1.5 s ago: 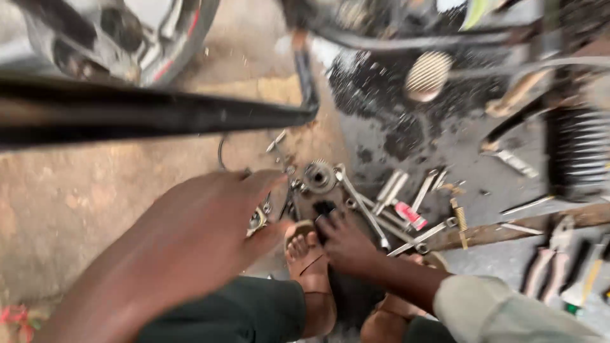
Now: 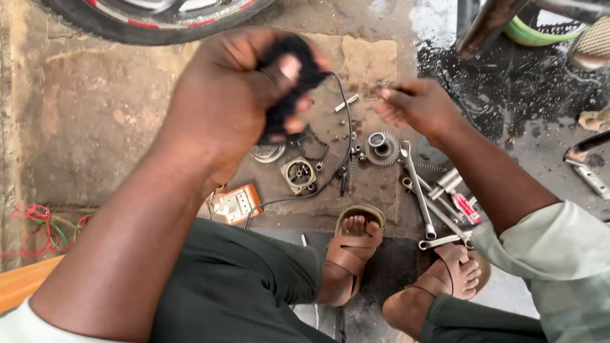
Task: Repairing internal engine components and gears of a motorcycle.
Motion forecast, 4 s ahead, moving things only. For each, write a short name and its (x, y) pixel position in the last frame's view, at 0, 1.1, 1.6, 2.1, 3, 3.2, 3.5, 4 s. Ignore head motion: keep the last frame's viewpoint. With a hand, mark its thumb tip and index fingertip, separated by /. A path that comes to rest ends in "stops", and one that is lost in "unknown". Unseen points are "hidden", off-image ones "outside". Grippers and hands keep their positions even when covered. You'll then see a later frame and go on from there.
black cloth rag: (288, 84) (229, 95) hidden hidden (337, 140) (315, 164) (315, 233) (315, 233)
small metal tensioner arm with black roller: hidden (350, 67) (294, 67) (282, 75) hidden hidden hidden (478, 139)
left hand: (303, 60)/(324, 73) (187, 30)/(216, 26) (286, 80)/(294, 72) (279, 71)/(280, 69) (337, 149)/(336, 141) (304, 173)/(312, 154) (321, 198)/(328, 184) (323, 195)/(326, 189)
right hand: (387, 93)/(380, 98) (587, 226)/(581, 207) unknown

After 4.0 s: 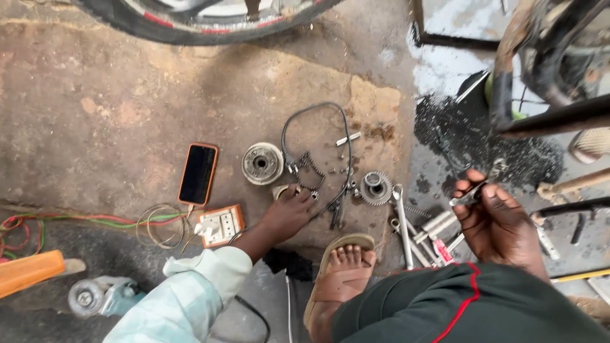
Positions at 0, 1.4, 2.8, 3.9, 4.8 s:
black cloth rag: (289, 264) (341, 184) (319, 239) stops
small metal tensioner arm with black roller: (469, 196) (488, 183) (432, 216) (454, 194) (458, 188)
left hand: (301, 219)/(304, 212) (343, 184)/(345, 187) (434, 216)/(457, 202) (428, 202)/(443, 178) (437, 209)/(452, 183)
right hand: (491, 190)/(472, 178) (465, 196)/(459, 196) (444, 233)/(448, 201) (461, 203)/(466, 183) (467, 192)/(495, 178)

